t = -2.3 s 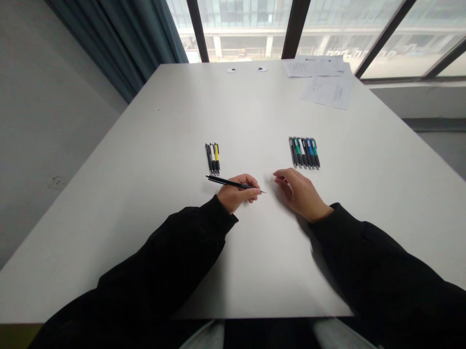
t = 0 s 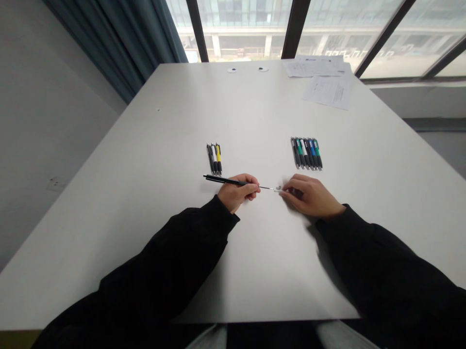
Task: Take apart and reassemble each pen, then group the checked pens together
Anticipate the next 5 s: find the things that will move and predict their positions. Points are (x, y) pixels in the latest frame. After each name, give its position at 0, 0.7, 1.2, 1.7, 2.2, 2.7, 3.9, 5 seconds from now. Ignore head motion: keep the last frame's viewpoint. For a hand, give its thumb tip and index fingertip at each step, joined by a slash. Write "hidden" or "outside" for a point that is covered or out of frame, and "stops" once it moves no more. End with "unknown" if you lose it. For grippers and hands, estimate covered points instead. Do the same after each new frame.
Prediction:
black pen barrel: (229, 181) (229, 181) (230, 181) (230, 181) (232, 181) (230, 181) (231, 179) (257, 193)
thin ink refill: (264, 188) (265, 187) (265, 187) (265, 188) (267, 189) (274, 186) (280, 190) (279, 189)
left hand: (259, 186)/(257, 185) (259, 186)/(257, 185) (259, 187)/(257, 186) (260, 187)/(258, 186) (262, 187)/(259, 187) (259, 184)/(257, 183) (258, 183)/(256, 181) (278, 195)/(277, 197)
right hand: (283, 195)/(283, 193) (285, 193)/(283, 193) (284, 193)/(284, 193) (284, 193)/(283, 192) (281, 196)/(280, 189) (291, 191)/(295, 194) (296, 192)/(295, 194) (285, 203)/(281, 197)

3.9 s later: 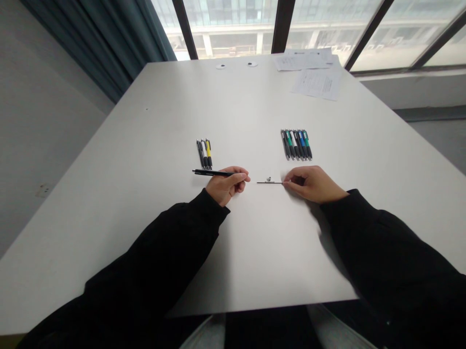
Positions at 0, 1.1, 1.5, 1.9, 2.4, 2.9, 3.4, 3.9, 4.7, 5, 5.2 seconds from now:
black pen barrel: (220, 174) (246, 185) (265, 185) (268, 183) stops
left hand: (247, 176)/(246, 175) (266, 185)/(267, 189) (257, 185)/(254, 182) (250, 183)/(253, 182) (249, 183)/(251, 179) (247, 182)/(249, 179) (249, 182)/(249, 179) (249, 184)/(250, 182) (246, 183)/(249, 182) (246, 184)/(249, 178) (245, 182)/(247, 176)
right hand: (286, 184)/(286, 186) (274, 193)/(270, 189) (288, 190)/(286, 189) (289, 187)/(289, 186) (291, 186)/(290, 184) stops

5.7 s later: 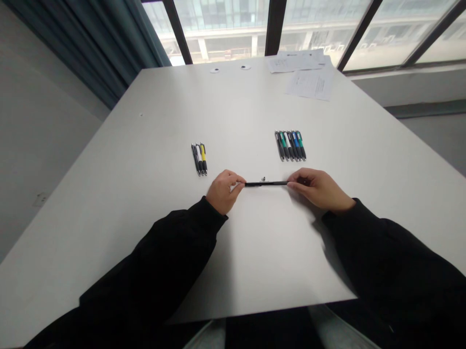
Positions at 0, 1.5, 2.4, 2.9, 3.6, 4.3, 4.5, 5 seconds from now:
black pen barrel: (265, 183) (265, 206) (267, 221) (266, 222) (267, 218) (268, 215) stops
thin ink refill: hidden (271, 185) (291, 178) (290, 183) (279, 191) hidden hidden hidden
left hand: (243, 184)/(246, 183) (262, 198)/(265, 194) (274, 217)/(270, 212) (275, 215)/(271, 215) (276, 212)/(270, 210) (273, 208)/(272, 207) stops
right hand: (288, 183)/(290, 186) (281, 185)/(278, 188) (306, 164)/(306, 167) (301, 168)/(304, 171) (278, 189)/(281, 196) (270, 183)/(269, 183) (272, 184)/(271, 185) (269, 185)/(269, 187)

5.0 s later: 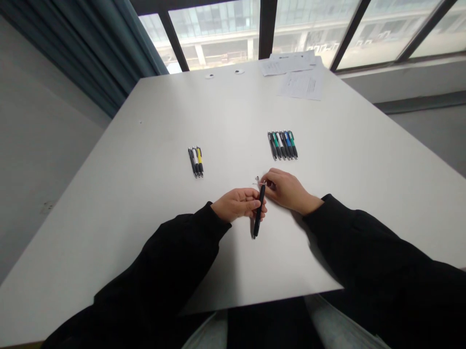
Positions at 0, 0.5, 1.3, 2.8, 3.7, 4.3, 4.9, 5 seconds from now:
small pen spring: (259, 183) (272, 180) (269, 181) hidden hidden hidden hidden hidden
silver pen tip cone: (257, 178) (257, 178) (257, 178) (266, 180) (266, 186) (266, 189) (265, 188) hidden
right hand: (263, 185)/(263, 186) (274, 184)/(274, 181) (272, 182)/(271, 183) (269, 181)/(267, 173) (265, 184)/(262, 189) (264, 185)/(270, 190) (261, 182)/(274, 193) (260, 187)/(276, 194)

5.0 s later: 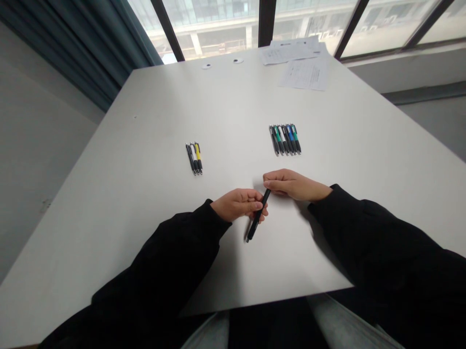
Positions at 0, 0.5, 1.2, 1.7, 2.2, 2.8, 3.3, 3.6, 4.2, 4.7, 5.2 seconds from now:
black pen barrel: (259, 213) (259, 213) (258, 181) (267, 194) (262, 183) (259, 153) (266, 141) (269, 140) stops
left hand: (265, 206)/(264, 207) (265, 207)/(265, 208) (241, 171)/(252, 181) (267, 207)/(267, 200) (265, 198)/(262, 192) (254, 173)/(248, 175) (254, 175)/(250, 178) (255, 175)/(251, 180) (255, 177)/(253, 182) (212, 171)/(204, 163) (210, 172)/(209, 169)
right hand: (262, 184)/(278, 191) (262, 183)/(280, 192) (273, 175)/(274, 171) (273, 164)/(266, 168) (279, 154)/(266, 165) (265, 169)/(270, 176) (267, 154)/(273, 160) (270, 153)/(275, 160) (269, 157)/(278, 165) (250, 190)/(263, 196) (252, 191)/(264, 197)

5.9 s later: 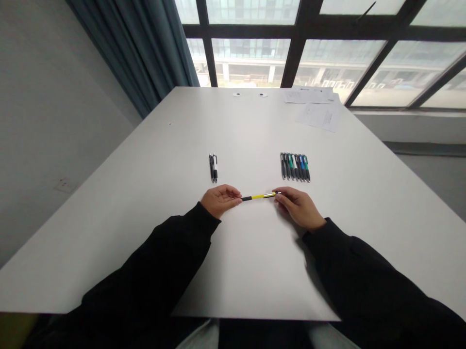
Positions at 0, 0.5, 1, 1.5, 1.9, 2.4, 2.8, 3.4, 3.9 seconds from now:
left hand: (243, 203)/(238, 195) (240, 191)/(237, 189) (240, 193)/(238, 192) (241, 191)/(237, 194) (240, 190)/(236, 196) (240, 190)/(236, 198) (239, 188)/(236, 201) (239, 188)/(234, 206) (239, 189)/(231, 211)
right hand: (276, 196)/(273, 194) (279, 193)/(281, 193) (281, 193)/(282, 193) (281, 192)/(282, 196) (282, 192)/(283, 200) (282, 190)/(284, 201) (282, 191)/(285, 205) (281, 191)/(288, 208) (282, 191)/(288, 210)

